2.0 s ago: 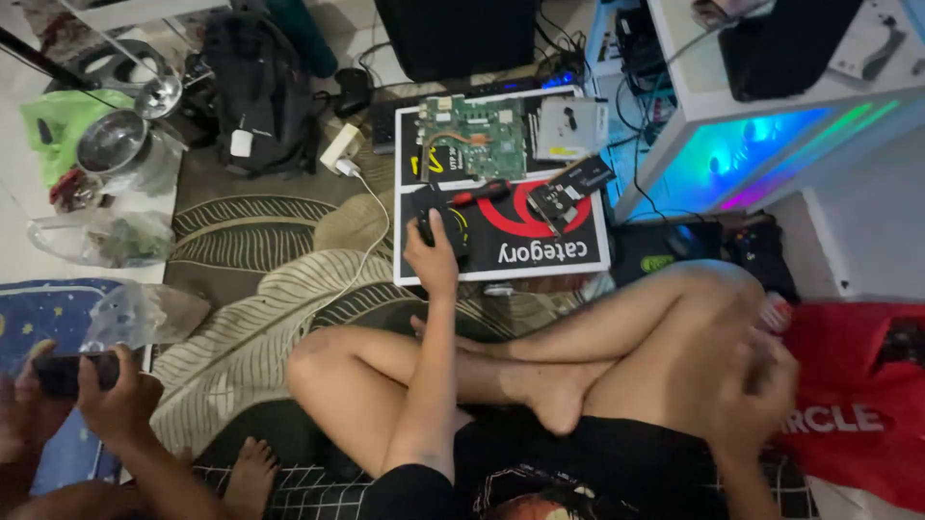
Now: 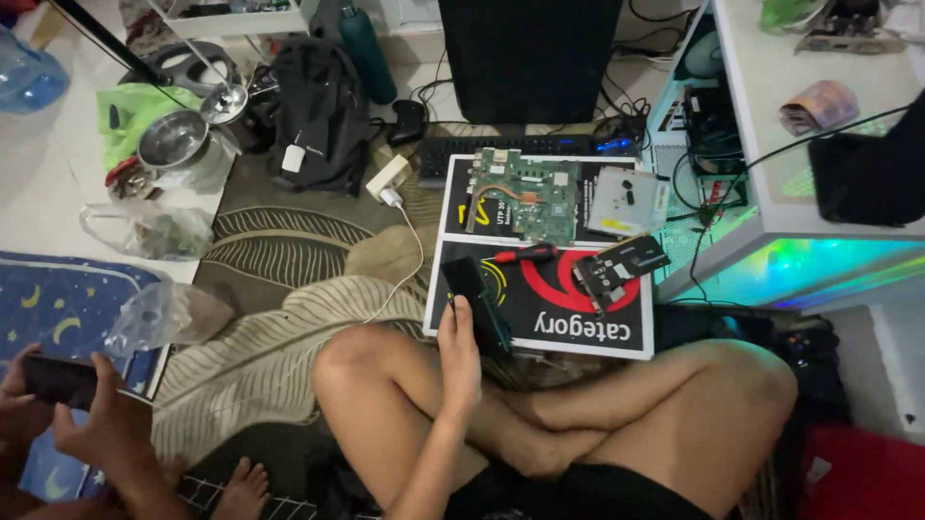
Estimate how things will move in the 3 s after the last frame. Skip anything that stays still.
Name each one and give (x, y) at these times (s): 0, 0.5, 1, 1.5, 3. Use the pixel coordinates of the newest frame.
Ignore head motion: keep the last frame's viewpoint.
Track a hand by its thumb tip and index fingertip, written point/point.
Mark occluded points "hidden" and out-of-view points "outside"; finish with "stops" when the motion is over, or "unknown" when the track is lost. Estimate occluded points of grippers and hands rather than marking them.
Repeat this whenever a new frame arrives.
black finned heatsink: (474, 303) (455, 295) (447, 288) (462, 291) (406, 289)
left hand: (460, 294)/(464, 287) (462, 286)/(451, 278) (461, 286)/(443, 279) (461, 284)/(456, 282) (403, 288)/(411, 275)

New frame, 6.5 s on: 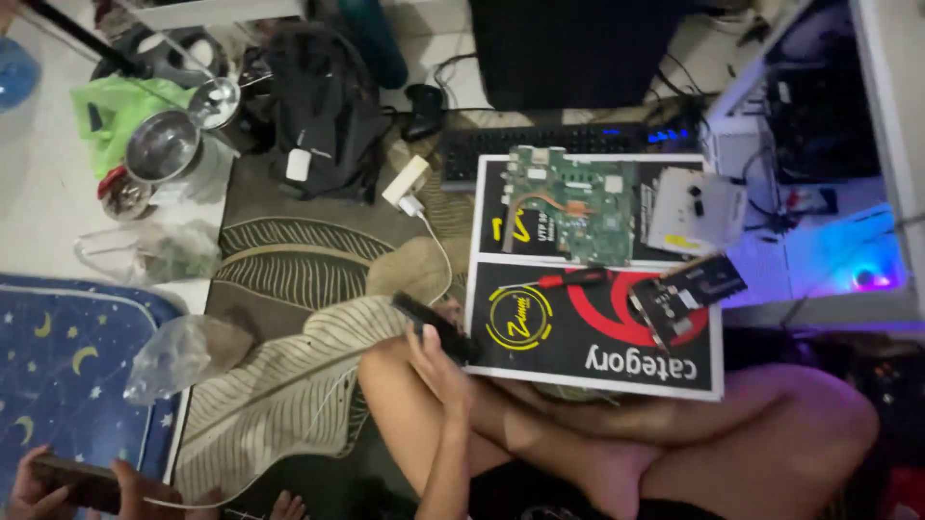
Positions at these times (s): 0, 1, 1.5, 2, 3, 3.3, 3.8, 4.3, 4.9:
black finned heatsink: (435, 326) (618, 378) (611, 374) (596, 377) (601, 379) (602, 381) (612, 383) (612, 376) (606, 367)
white and pink toothbrush: hidden (679, 390) (637, 391) (619, 388) (607, 386) (610, 390) (625, 372) (622, 396) (641, 397)
left hand: (430, 313)/(412, 314) (614, 386)/(619, 355) (609, 401)/(603, 346) (571, 398)/(572, 340) (571, 398)/(574, 345) (572, 398)/(573, 346) (578, 397)/(579, 346) (581, 394)/(579, 339) (598, 389)/(586, 358)

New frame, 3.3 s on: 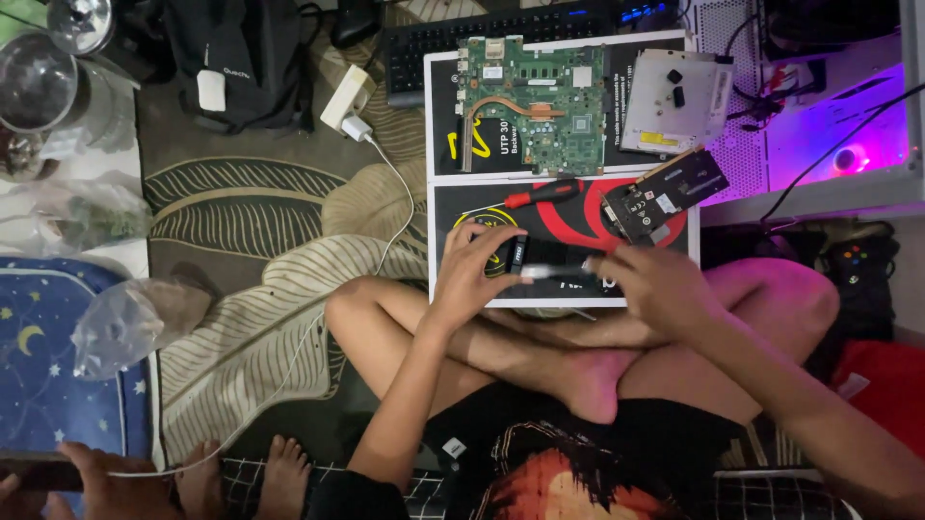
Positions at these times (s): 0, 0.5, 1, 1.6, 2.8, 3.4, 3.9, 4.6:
white and pink toothbrush: (567, 270) (580, 249) (577, 274) (595, 272) (604, 265) (595, 276) (559, 289) (613, 270)
left hand: (527, 283)/(523, 230) (532, 281)/(529, 229) (535, 278)/(528, 221) (550, 269)/(537, 240) (547, 270)/(538, 240) (550, 273)/(537, 246) (551, 271)/(539, 245) (550, 279)/(546, 248)
right hand: (619, 282)/(605, 273) (635, 275)/(612, 268) (625, 289)/(605, 282) (609, 307)/(605, 286) (609, 305)/(607, 292) (599, 318)/(602, 296) (584, 319)/(584, 309) (652, 296)/(640, 260)

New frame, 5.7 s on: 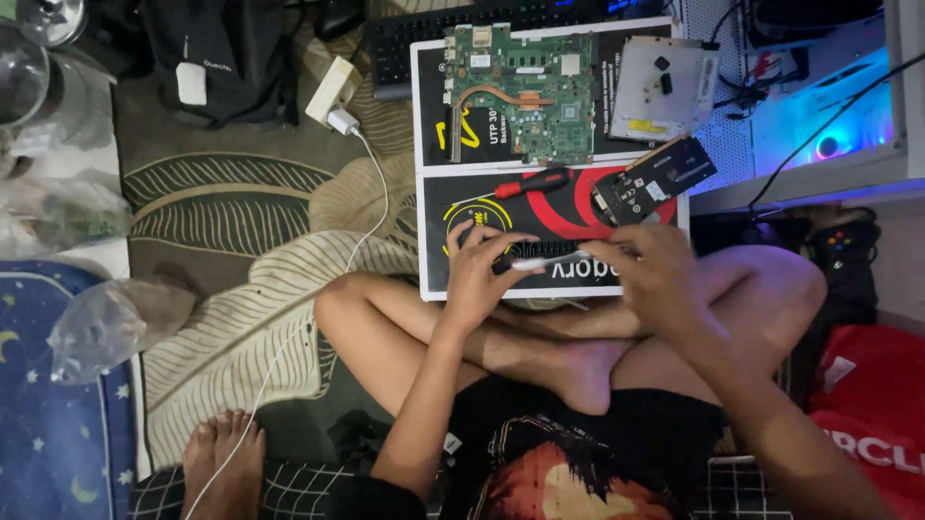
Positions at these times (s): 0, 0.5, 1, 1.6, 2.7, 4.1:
black finned heatsink: (538, 254) (542, 255) (543, 255) (540, 255) (542, 219) (548, 230)
white and pink toothbrush: (561, 260) (572, 248) (597, 250) (653, 251) (583, 220) (592, 208)
left hand: (539, 266)/(533, 237) (540, 268)/(534, 238) (536, 268)/(531, 240) (542, 269)/(529, 246) (571, 257)/(555, 206) (576, 256)/(566, 218)
right hand: (615, 262)/(590, 252) (641, 248)/(601, 238) (660, 250)/(623, 241) (688, 268)/(675, 255) (625, 230)/(616, 219) (646, 213)/(631, 207)

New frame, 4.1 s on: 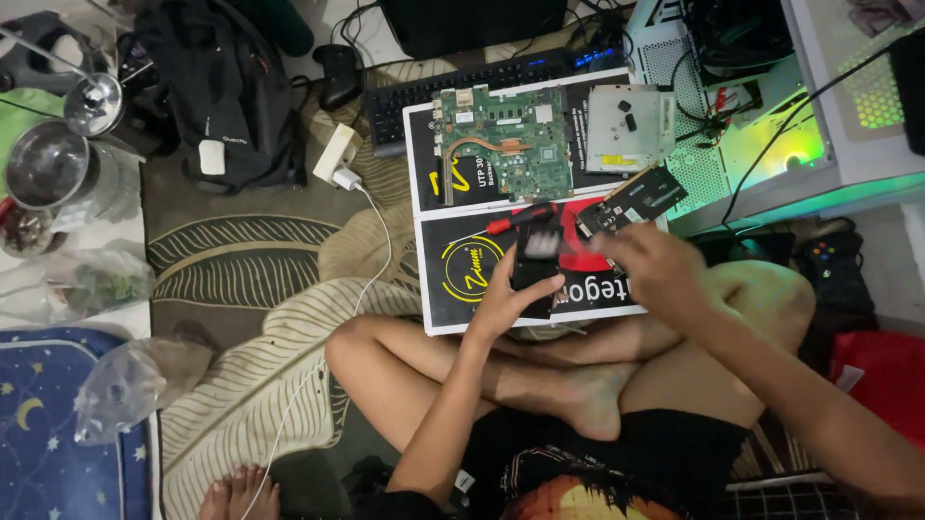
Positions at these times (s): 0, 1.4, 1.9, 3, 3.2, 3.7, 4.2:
black finned heatsink: (536, 266) (554, 278) (555, 276) (538, 275) stops
white and pink toothbrush: (575, 244) (576, 311) (571, 316) (586, 256) (570, 283) (568, 294) (588, 243)
left hand: (564, 287)/(551, 254) (563, 293)/(568, 254) (569, 289)/(570, 253) (520, 235)/(552, 229) stops
right hand: (624, 245)/(610, 241) (630, 351)/(618, 316) (620, 358)/(601, 321) (635, 285)/(606, 265) (628, 304)/(591, 281) (608, 315)/(589, 286) (644, 281)/(608, 256)

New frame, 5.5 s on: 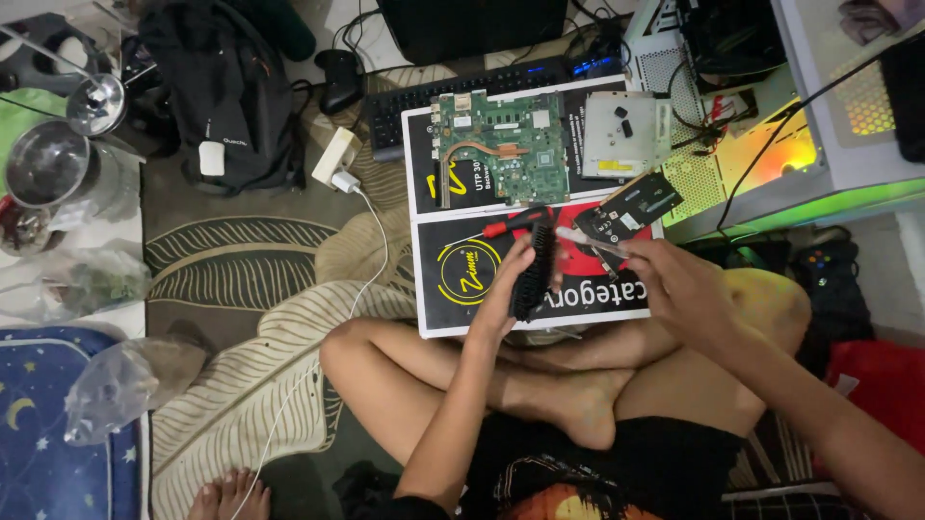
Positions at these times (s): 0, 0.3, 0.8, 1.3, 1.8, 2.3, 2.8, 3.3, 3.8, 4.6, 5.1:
black finned heatsink: (535, 267) (548, 263) (548, 269) (549, 264) (533, 249) (532, 254) (526, 250) (528, 249) (529, 247) (536, 247) (527, 232)
white and pink toothbrush: (598, 246) (570, 238) (567, 232) (583, 226) (582, 228) (588, 235) (599, 235) (592, 247) (598, 244) (548, 227) (600, 210)
left hand: (529, 250)/(543, 242) (538, 237)/(552, 238) (523, 230)/(561, 246) (537, 226)/(552, 234) (503, 215)/(547, 232) (501, 223)/(548, 225) (493, 221)/(542, 222) (498, 219)/(547, 231) (499, 220)/(545, 225) (507, 224)/(548, 227) (548, 249)/(542, 225)
right hand: (635, 264)/(622, 246) (607, 249)/(601, 242) (608, 235)/(598, 226) (625, 236)/(616, 229) (617, 234)/(614, 232) (627, 249)/(618, 231) (631, 250)/(620, 234) (627, 259)/(616, 242) (631, 257)/(621, 241) (594, 240)/(578, 223) (628, 251)/(624, 226)

